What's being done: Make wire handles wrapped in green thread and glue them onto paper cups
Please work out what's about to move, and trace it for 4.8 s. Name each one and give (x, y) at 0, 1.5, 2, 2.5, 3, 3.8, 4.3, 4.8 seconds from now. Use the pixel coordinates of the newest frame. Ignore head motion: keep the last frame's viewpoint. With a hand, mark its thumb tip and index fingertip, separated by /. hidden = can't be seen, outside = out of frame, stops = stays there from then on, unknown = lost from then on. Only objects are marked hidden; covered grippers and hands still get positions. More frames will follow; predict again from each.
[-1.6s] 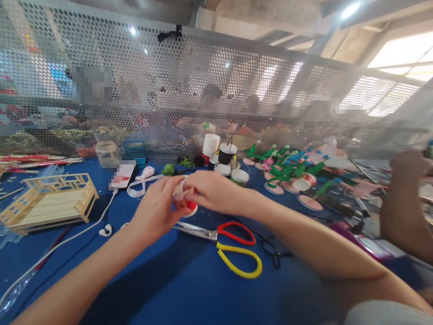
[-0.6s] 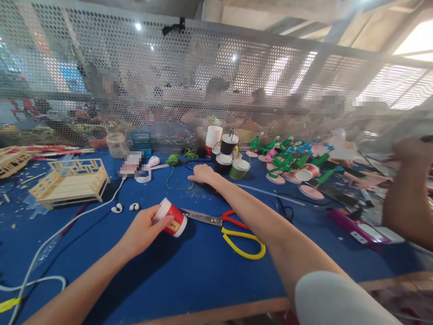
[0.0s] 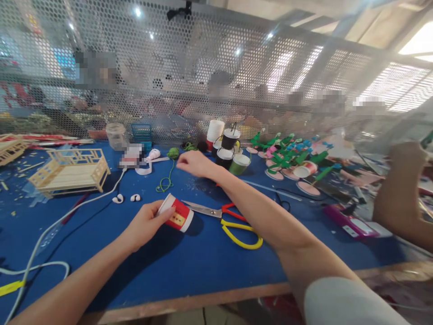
red and white paper cup: (177, 214) (179, 198) (180, 207) (172, 203) stops
blue hot glue gun: hidden (224, 180) (220, 180) (215, 167) (208, 188) (207, 196) (208, 194) (210, 193)
left hand: (177, 206)/(180, 209) (180, 197)/(171, 184) (190, 201)/(184, 196) (184, 203)/(176, 192) (182, 203)/(173, 192) (183, 206)/(170, 193) (181, 204)/(171, 192) (181, 202)/(174, 194)
right hand: (180, 165)/(180, 166) (191, 204)/(190, 212) (223, 185)/(224, 187) (218, 184)/(220, 182) (203, 198)/(200, 203) (199, 206)/(205, 216) (202, 203)/(211, 219) (202, 203)/(211, 219)

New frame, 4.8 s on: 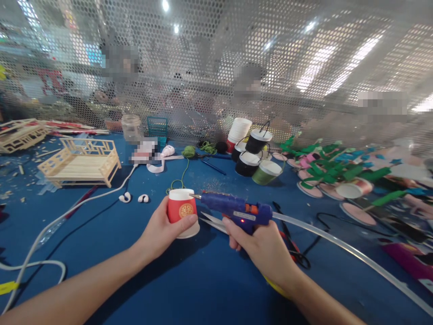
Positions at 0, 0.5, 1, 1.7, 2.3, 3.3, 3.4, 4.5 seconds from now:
right hand: (223, 219)/(233, 243) (224, 219)/(234, 247) (226, 219)/(235, 246) (226, 218)/(237, 245) (223, 225)/(225, 238) (222, 222)/(221, 236) (222, 223)/(222, 237) (224, 216)/(228, 231)

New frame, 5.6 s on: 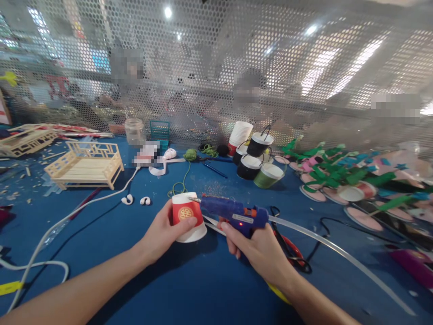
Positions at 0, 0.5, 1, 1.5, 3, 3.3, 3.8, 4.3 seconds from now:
red and white paper cup: (187, 216) (187, 216) (185, 217) (184, 228) (178, 228) (184, 237) (184, 235) (177, 225)
blue hot glue gun: (235, 213) (232, 218) (243, 210) (244, 211) (247, 213) stops
left hand: (197, 216)/(191, 202) (199, 220)/(187, 201) (197, 221)/(192, 201) (190, 233)/(197, 212) (182, 222)/(194, 215) (187, 238)/(196, 223) (188, 241)/(195, 221) (181, 216)/(197, 215)
right hand: (220, 222)/(223, 237) (218, 227)/(225, 246) (225, 221)/(226, 230) (232, 224)/(234, 231) (238, 230)/(244, 240) (237, 228)/(242, 239) (236, 227)/(241, 237) (239, 228)/(243, 240)

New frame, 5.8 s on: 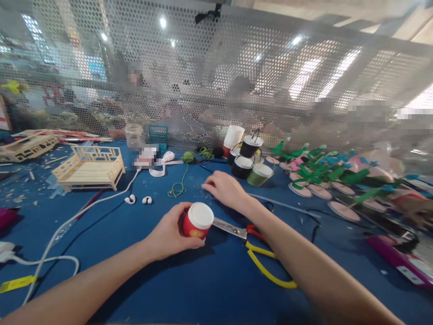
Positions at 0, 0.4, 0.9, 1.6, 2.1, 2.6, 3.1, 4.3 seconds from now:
red and white paper cup: (197, 223) (197, 226) (187, 198) (192, 197) stops
green thread: (179, 187) (175, 191) (212, 174) (218, 195) (208, 203) (195, 196) (197, 193) (200, 187)
left hand: (205, 244)/(197, 209) (204, 244)/(198, 211) (196, 204)/(186, 188) (202, 203)/(197, 183) (202, 216)/(199, 222) (184, 199)/(177, 203) (191, 212)/(186, 207) (186, 199)/(185, 203)
right hand: (204, 185)/(205, 188) (175, 186)/(174, 185) (218, 168)/(217, 167) (226, 191)/(222, 189) (216, 211)/(214, 215) (203, 203)/(205, 208) (204, 206)/(207, 210) (204, 192)/(207, 195)

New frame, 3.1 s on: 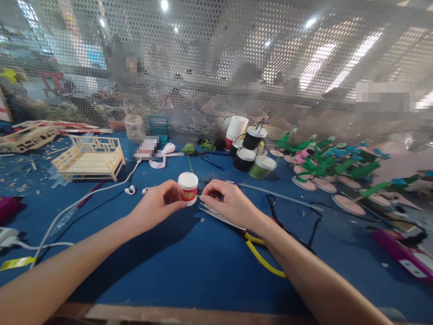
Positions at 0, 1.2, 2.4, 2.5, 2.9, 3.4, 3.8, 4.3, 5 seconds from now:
red and white paper cup: (187, 190) (189, 188) (190, 187) (190, 187) (190, 188) (189, 187) (187, 191) (184, 200) (181, 203)
left hand: (188, 202)/(184, 197) (183, 190)/(183, 194) (184, 187)/(182, 192) (184, 187)/(182, 192) (184, 187)/(182, 192) (183, 186)/(179, 188) (184, 185)/(184, 174) (180, 183)/(182, 180) (177, 183)/(182, 181)
right hand: (202, 197)/(204, 201) (202, 183)/(205, 186) (202, 182)/(205, 185) (202, 182)/(205, 185) (201, 180)/(204, 184) (201, 180)/(204, 184) (200, 181)/(202, 184) (196, 184)/(199, 186) (195, 186)/(198, 189)

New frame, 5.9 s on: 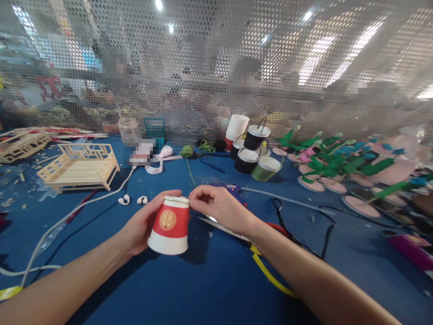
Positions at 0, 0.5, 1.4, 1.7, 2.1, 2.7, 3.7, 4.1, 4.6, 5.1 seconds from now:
red and white paper cup: (170, 225) (172, 230) (184, 232) (186, 229) (185, 229) (185, 227) (187, 225) (192, 232) (194, 232) (182, 216)
green thread: (192, 189) (191, 189) (191, 189) (192, 191) (194, 193) (203, 190) (199, 200) (199, 204) (200, 202) (201, 196)
left hand: (168, 197)/(179, 193) (166, 201)/(183, 198) (172, 207)/(183, 197) (175, 208)/(182, 195) (176, 211)/(182, 196) (183, 223)/(186, 194) (188, 229)/(182, 199) (188, 230)/(188, 204) (189, 231)/(190, 201) (191, 232)/(176, 200)
right hand: (189, 202)/(191, 205) (187, 205)/(187, 201) (190, 201)/(191, 196) (198, 190)/(195, 192) (197, 193)/(197, 201) (200, 203)/(204, 212) (204, 202)/(204, 207) (201, 205)/(204, 206) (200, 210)/(205, 214) (207, 190)/(211, 196)

